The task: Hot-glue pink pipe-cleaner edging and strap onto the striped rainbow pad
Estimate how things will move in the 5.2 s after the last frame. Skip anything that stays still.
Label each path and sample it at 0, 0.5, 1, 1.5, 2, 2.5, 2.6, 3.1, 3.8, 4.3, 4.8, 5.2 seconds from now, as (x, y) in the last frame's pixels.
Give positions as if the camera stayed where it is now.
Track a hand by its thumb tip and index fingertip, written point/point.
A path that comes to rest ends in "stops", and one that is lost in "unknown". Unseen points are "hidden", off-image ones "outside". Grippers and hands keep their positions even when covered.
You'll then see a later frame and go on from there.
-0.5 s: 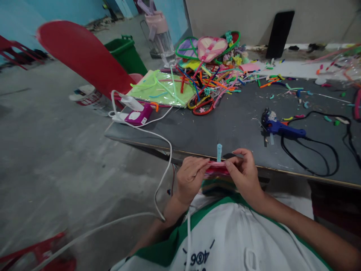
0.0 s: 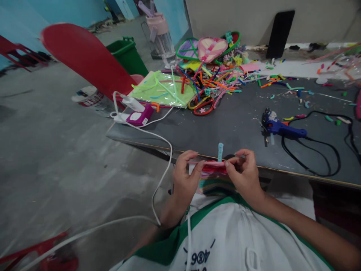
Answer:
striped rainbow pad with pink edging: (214, 176) (217, 177) (221, 174) (253, 125) (260, 114) (252, 125) (253, 123) (254, 122) (255, 121) (254, 116) (255, 115) (255, 118)
left hand: (201, 162)/(196, 155) (207, 169)/(205, 160) (212, 154)/(211, 155) (256, 78)/(254, 78) (258, 74)/(255, 72) (256, 94)/(249, 88) (256, 92)/(249, 87) (252, 82)/(250, 84) (253, 87)/(247, 88) (247, 84)/(240, 85) stops
right hand: (227, 162)/(237, 155) (228, 163)/(237, 155) (233, 158)/(244, 150) unknown

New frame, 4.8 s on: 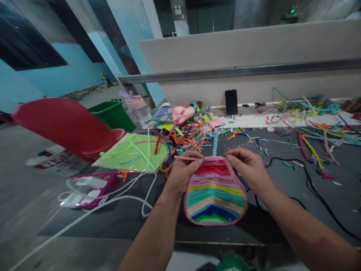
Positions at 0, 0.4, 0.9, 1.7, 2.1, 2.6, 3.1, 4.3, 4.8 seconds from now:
right hand: (227, 157)/(226, 157) (226, 160)/(224, 163) (232, 157)/(232, 157) (233, 154)/(235, 157) (228, 156)/(225, 157) (227, 160)/(224, 162) (226, 164)/(219, 159) (227, 167)/(222, 165) (225, 168)/(220, 161)

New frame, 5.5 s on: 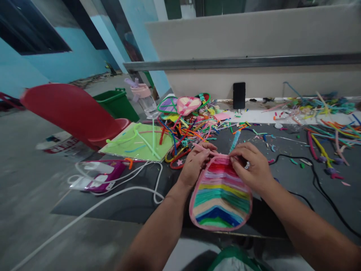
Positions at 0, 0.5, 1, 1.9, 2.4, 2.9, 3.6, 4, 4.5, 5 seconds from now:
striped rainbow pad with pink edging: (221, 193) (220, 194) (222, 195) (223, 194) (223, 195) (228, 167) (228, 160) (234, 149) (233, 151) (223, 184)
left hand: (211, 150)/(214, 150) (220, 156)/(216, 155) (220, 156)/(216, 156) (218, 154)/(213, 153) (220, 157)/(217, 155) (204, 139)/(216, 142) (207, 142)/(213, 140) (200, 138)/(216, 140) (206, 140)/(216, 140) (207, 151)/(214, 145)
right hand: (234, 159)/(229, 158) (234, 160)/(228, 159) (233, 161)/(228, 159) (231, 155)/(229, 158) (227, 157)/(227, 159) (247, 139)/(250, 143) (251, 137)/(254, 144) (260, 132)/(262, 139) (260, 132)/(261, 137) (236, 152)/(235, 154)

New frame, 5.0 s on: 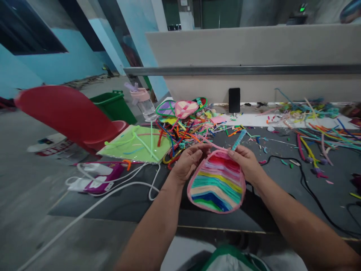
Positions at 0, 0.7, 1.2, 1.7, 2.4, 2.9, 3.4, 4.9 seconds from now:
striped rainbow pad with pink edging: (217, 182) (215, 198) (214, 195) (215, 197) (215, 197) (214, 198) (213, 199) (212, 195)
left hand: (202, 152)/(209, 147) (215, 163)/(212, 162) stops
right hand: (229, 153)/(228, 155) (222, 156)/(219, 163) (222, 160)/(224, 162) (221, 164)/(220, 160) (220, 162)/(221, 162) (219, 165)/(221, 164) stops

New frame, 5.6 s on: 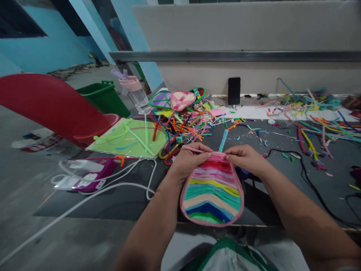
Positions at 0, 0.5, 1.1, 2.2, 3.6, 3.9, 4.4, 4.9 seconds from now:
striped rainbow pad with pink edging: (212, 190) (212, 189) (216, 194) (218, 191) (217, 173) (219, 154) (221, 156) (213, 174)
left hand: (213, 155)/(211, 153) (213, 154)/(210, 152) (218, 159)/(216, 156) (216, 153)/(214, 155) (186, 131)/(201, 136) (189, 135)/(186, 137) (202, 155)/(197, 145) (211, 175)/(208, 171)
right hand: (224, 158)/(219, 161) (226, 158)/(221, 163) (220, 164)/(228, 165) (221, 160)/(221, 162) (235, 142)/(236, 144) (247, 131)/(246, 135) (244, 137)/(241, 138) (228, 164)/(221, 162)

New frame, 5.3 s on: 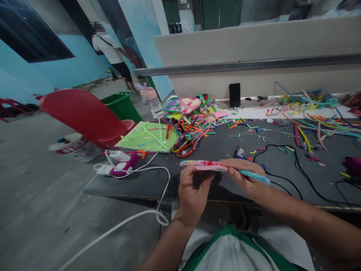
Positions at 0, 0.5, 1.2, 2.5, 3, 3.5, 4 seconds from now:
striped rainbow pad with pink edging: (208, 165) (221, 166) (215, 228) (231, 214) (232, 211) (233, 216) (229, 223)
left hand: (209, 176)/(200, 169) (204, 170)/(207, 165) (211, 180)/(217, 173) (204, 191)/(213, 195) (203, 189)/(210, 186) (208, 205)/(215, 205) (206, 214)/(210, 217)
right hand: (230, 170)/(221, 168) (236, 157)/(231, 159) (218, 177)/(216, 178) (237, 200)/(227, 197) (241, 201)/(230, 197) (238, 212)/(227, 208) (239, 220)/(224, 216)

